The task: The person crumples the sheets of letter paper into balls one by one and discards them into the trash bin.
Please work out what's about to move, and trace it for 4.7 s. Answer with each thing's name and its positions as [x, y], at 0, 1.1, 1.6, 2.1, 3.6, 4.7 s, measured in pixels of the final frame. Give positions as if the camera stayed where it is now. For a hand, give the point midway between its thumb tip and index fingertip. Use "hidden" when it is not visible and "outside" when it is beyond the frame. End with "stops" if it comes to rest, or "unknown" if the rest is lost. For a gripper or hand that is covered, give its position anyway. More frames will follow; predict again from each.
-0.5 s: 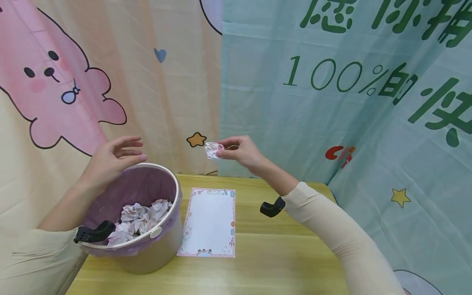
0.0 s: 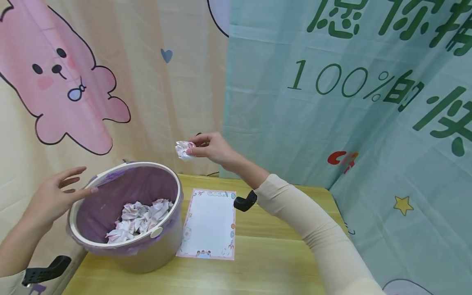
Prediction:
crumpled white and pink paper ball: [184, 150] [146, 176] hidden hidden hidden hidden
left hand: [88, 177] [78, 201] [78, 201] unknown
right hand: [185, 149] [142, 171] [147, 175] [177, 160] [246, 149] [231, 203]

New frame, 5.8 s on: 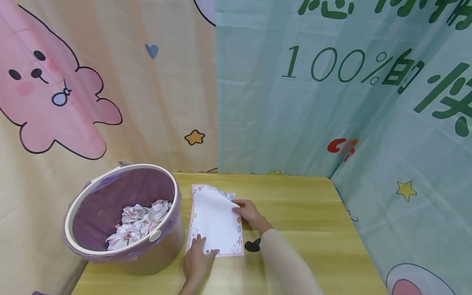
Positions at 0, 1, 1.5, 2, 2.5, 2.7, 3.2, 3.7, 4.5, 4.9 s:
letter paper with pink decorated border: [215, 220] [234, 194] [244, 195] [242, 188] [242, 196] [242, 194] [242, 190] [243, 185] stops
left hand: [208, 245] [215, 228] [212, 220] [213, 215] [214, 205] [213, 199] [222, 183] [229, 178] [236, 185] [236, 184]
right hand: [230, 207] [248, 174] [261, 166] [268, 173] [262, 180] [260, 181] [250, 186] [246, 185] [241, 185] [241, 186]

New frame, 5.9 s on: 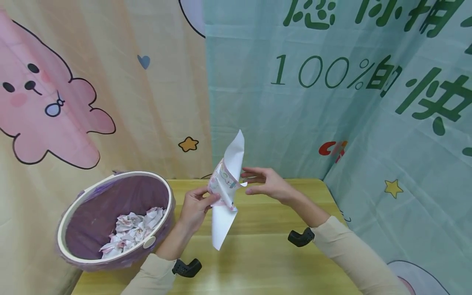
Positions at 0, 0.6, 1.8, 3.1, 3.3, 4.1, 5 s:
letter paper with pink decorated border: [226, 187] [229, 193] [233, 202] [217, 188] [219, 189] [223, 190] [224, 194]
left hand: [216, 192] [220, 196] [221, 199] [206, 196] [207, 196] [215, 199] [216, 202]
right hand: [241, 180] [235, 182] [238, 191] [242, 190] [243, 196] [236, 195] [226, 205]

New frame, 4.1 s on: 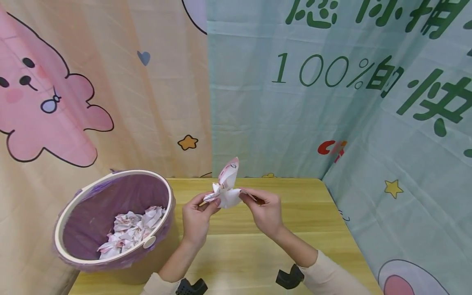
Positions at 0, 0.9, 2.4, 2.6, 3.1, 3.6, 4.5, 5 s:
letter paper with pink decorated border: [225, 189] [226, 194] [223, 201] [221, 201] [224, 201] [219, 202] [226, 202] [227, 201]
left hand: [217, 199] [218, 201] [210, 209] [211, 208] [217, 203] [211, 203] [218, 200] [221, 204]
right hand: [239, 195] [228, 204] [236, 194] [232, 202] [225, 202] [221, 196] [233, 207] [233, 207]

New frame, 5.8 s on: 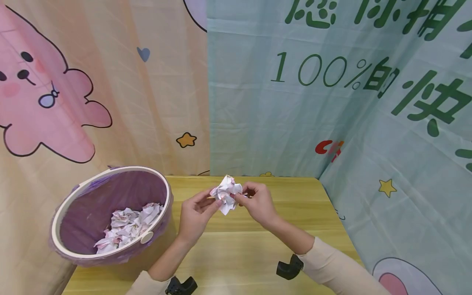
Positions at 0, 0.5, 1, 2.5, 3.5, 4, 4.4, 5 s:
letter paper with pink decorated border: [227, 194] [228, 202] [229, 205] [225, 211] [226, 218] [230, 215] [230, 213] [229, 211]
left hand: [218, 197] [223, 206] [226, 210] [211, 210] [215, 215] [222, 212] stops
right hand: [234, 198] [229, 204] [228, 207] [229, 211] [227, 217] [223, 224] [230, 217] [231, 215]

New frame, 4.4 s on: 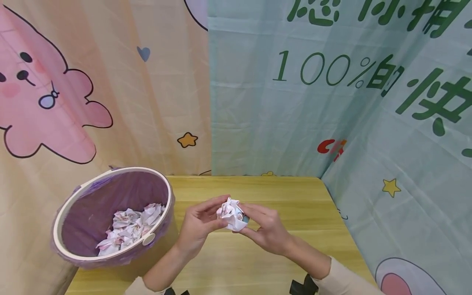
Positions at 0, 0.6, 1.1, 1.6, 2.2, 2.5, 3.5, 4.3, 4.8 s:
letter paper with pink decorated border: [233, 215] [231, 212] [231, 218] [232, 210] [237, 220] [239, 220] [237, 204] [232, 207] [237, 207]
left hand: [226, 212] [225, 210] [228, 216] [230, 213] [232, 225] [236, 224] [231, 205] [226, 214] [231, 212]
right hand: [233, 219] [234, 217] [233, 224] [237, 213] [239, 221] [241, 224] [235, 209] [233, 213] [240, 209]

